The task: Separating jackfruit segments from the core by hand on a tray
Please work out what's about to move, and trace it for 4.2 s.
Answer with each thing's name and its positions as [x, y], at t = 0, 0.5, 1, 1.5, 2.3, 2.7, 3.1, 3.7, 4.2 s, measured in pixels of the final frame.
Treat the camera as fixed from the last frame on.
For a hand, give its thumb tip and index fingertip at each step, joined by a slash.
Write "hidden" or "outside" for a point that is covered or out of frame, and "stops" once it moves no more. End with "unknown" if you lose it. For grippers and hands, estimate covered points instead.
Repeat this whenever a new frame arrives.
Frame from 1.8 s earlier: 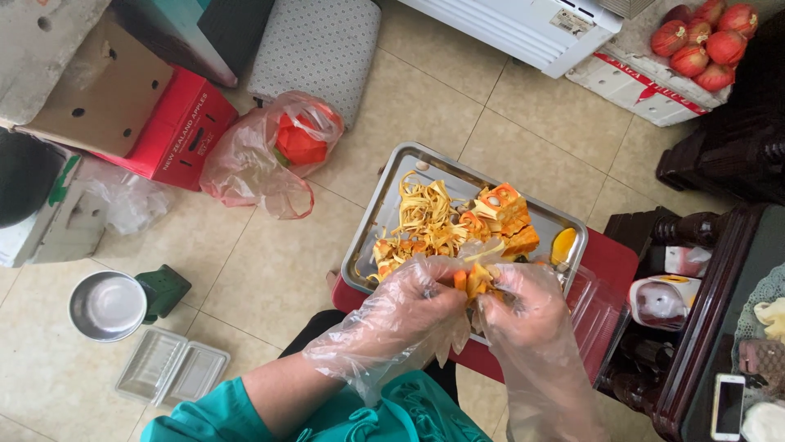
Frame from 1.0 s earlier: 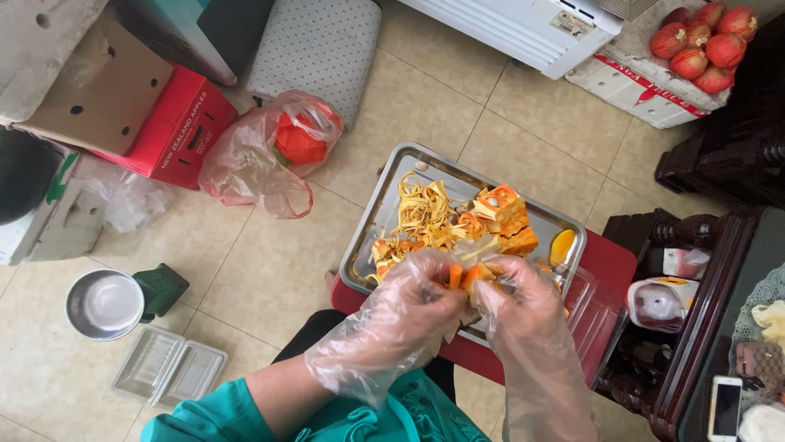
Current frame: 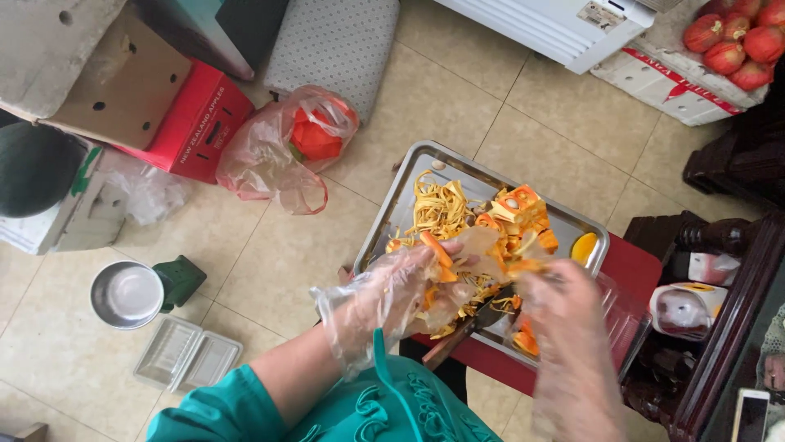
orange jackfruit segment: [438, 254] [442, 255] [426, 252] [457, 263] [512, 284] [610, 310] [575, 320] [564, 297] [564, 297]
left hand: [444, 249]/[464, 249] [442, 252]/[462, 243] [426, 246]/[443, 242] [467, 286]/[480, 289] [466, 344]/[516, 311] [482, 300]/[497, 340] [453, 275]/[469, 297] [427, 264]/[451, 271] [406, 230]/[431, 238]
right hand: [507, 280]/[518, 274] [518, 279]/[527, 281] [507, 289]/[511, 293] [467, 294]/[466, 265] [515, 297]/[514, 264] [603, 324]/[620, 299] [554, 345]/[564, 331] [569, 352]/[580, 343] [559, 328]/[575, 313]

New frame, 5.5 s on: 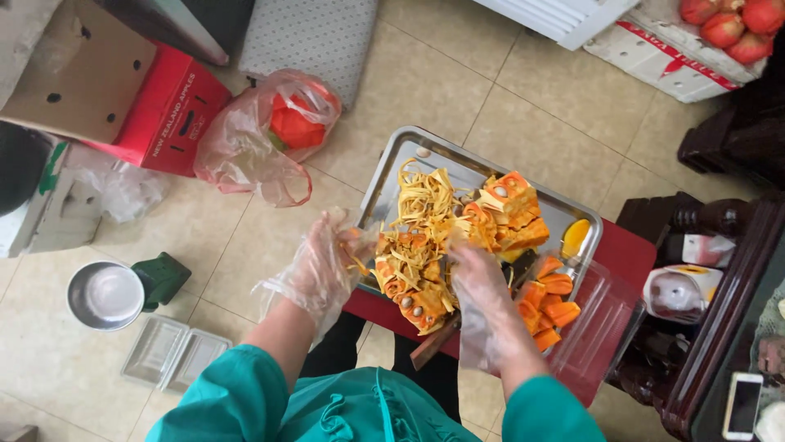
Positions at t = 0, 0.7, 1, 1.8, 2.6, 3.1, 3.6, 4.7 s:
orange jackfruit segment: hidden hidden hidden [491, 263] [506, 278] [485, 289] [492, 325] [481, 269]
fibrous jackfruit chunk with seeds: [413, 282] [413, 279] [422, 285] [444, 330] stops
left hand: [323, 210]/[348, 218] [388, 265]/[383, 264] [416, 252]/[411, 234] [508, 269]/[507, 248] [485, 276]/[521, 263] [492, 326]/[491, 268] [487, 322]/[519, 283] [475, 266]/[512, 239]
right hand: [441, 280]/[443, 263] [436, 244]/[443, 243] [451, 242]/[447, 241] [486, 272]/[494, 238] [518, 306]/[526, 321] [492, 319]/[504, 308] [571, 314]/[570, 299] [510, 318]/[528, 347]

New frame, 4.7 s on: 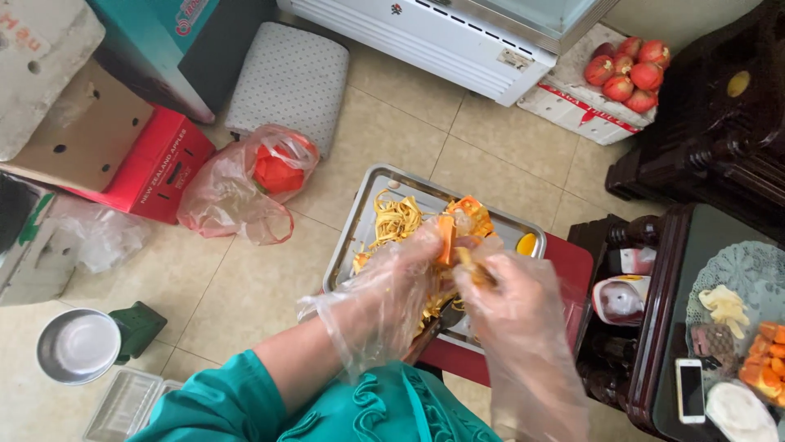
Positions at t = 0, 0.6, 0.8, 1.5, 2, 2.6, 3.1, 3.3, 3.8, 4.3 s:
orange jackfruit segment: [444, 239] [452, 247] [457, 244] [459, 245] [461, 253] [464, 273] [469, 273] [467, 275] [449, 268] [442, 243]
left hand: [439, 231]/[463, 221] [448, 230]/[451, 220] [454, 237]/[476, 228] [454, 238]/[477, 222] [476, 235]/[476, 217] [479, 247]/[486, 240] [479, 252]/[496, 249] [479, 258]/[496, 260] [466, 248]/[478, 258] [441, 224]/[479, 233]
right hand: [466, 270]/[481, 289] [476, 277]/[483, 275] [467, 275]/[479, 297] [483, 274]/[479, 281] [476, 264]/[478, 261] [515, 264]/[511, 259] [490, 267]/[497, 269] [487, 269]/[499, 280] [512, 274]/[511, 263] [504, 292]/[486, 288]

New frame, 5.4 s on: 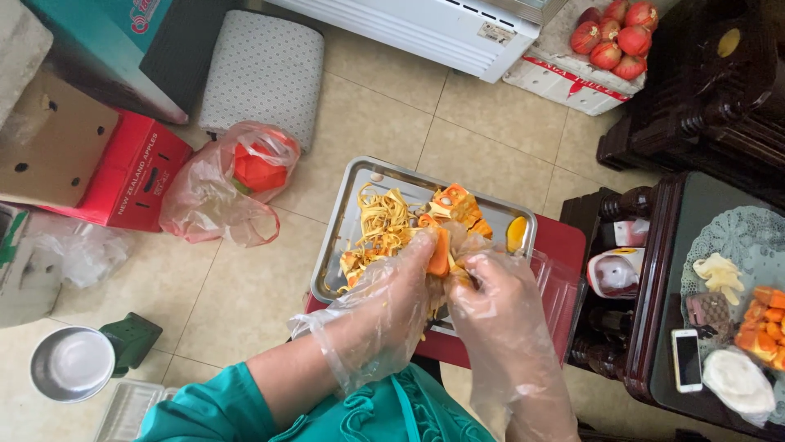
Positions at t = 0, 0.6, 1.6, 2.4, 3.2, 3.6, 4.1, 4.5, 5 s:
orange jackfruit segment: [438, 250] [417, 262] [398, 263] [394, 238] [349, 231] [400, 243] [489, 274] [523, 299] [518, 296]
left hand: [432, 231]/[484, 234] [427, 242]/[448, 261] [397, 241]/[427, 255] [388, 223]/[406, 225] [339, 213]/[368, 219] [390, 224]/[420, 225] [424, 221]/[435, 222] [393, 240]/[375, 226] [386, 251]/[368, 238]
right hand: [465, 281]/[464, 288] [510, 269]/[514, 256] [437, 266]/[442, 246] [409, 287]/[408, 285] [421, 287]/[426, 286] [425, 267]/[439, 233] [493, 277]/[512, 238] [534, 310]/[551, 276] [506, 307]/[522, 293]

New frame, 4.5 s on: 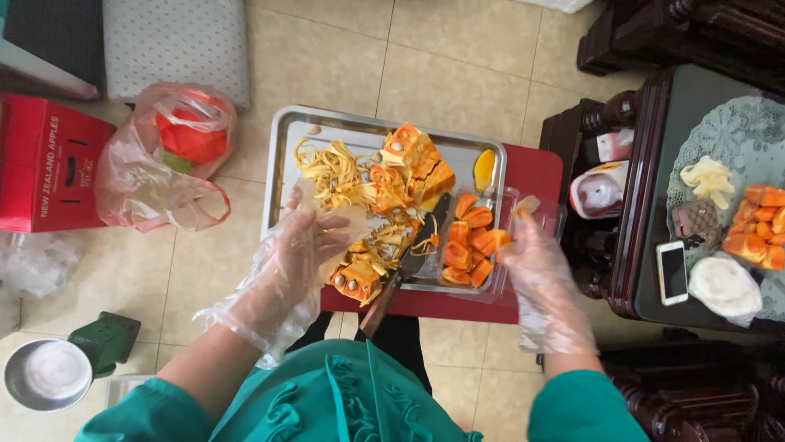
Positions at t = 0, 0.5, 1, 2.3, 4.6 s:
fibrous jackfruit chunk with seeds: [359, 275] [359, 275] [359, 275] [359, 275] [344, 251]
left hand: [315, 208]/[300, 191] [313, 221]/[298, 207] [251, 224]/[259, 221] [298, 276]/[296, 269] [339, 227]/[334, 219]
right hand: [499, 255]/[516, 213] [466, 258]/[484, 238] [375, 250]/[390, 251] [357, 209]/[360, 209] [346, 221]/[333, 211]

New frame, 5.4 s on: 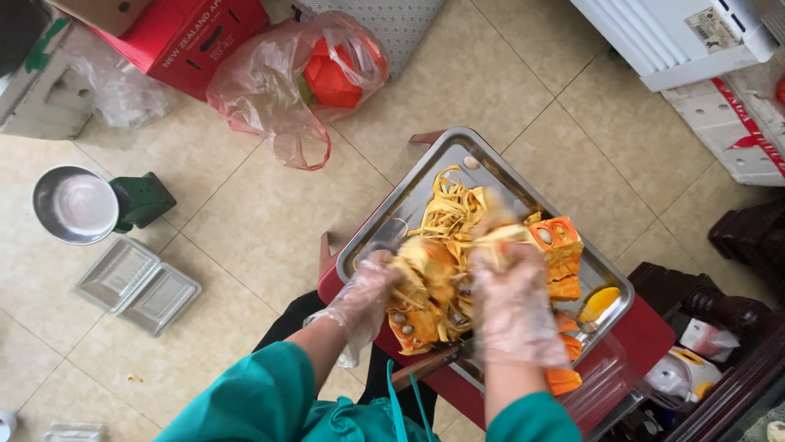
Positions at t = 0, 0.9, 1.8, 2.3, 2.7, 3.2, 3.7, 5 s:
jackfruit segment wrapped in pale fibres: [497, 246] [475, 354] outside outside outside outside outside outside
left hand: [413, 277]/[409, 265] [480, 363]/[483, 314] outside outside outside/[536, 432] outside outside/[535, 412] outside
right hand: [480, 264]/[495, 226] [485, 370]/[524, 322] outside outside outside outside outside outside

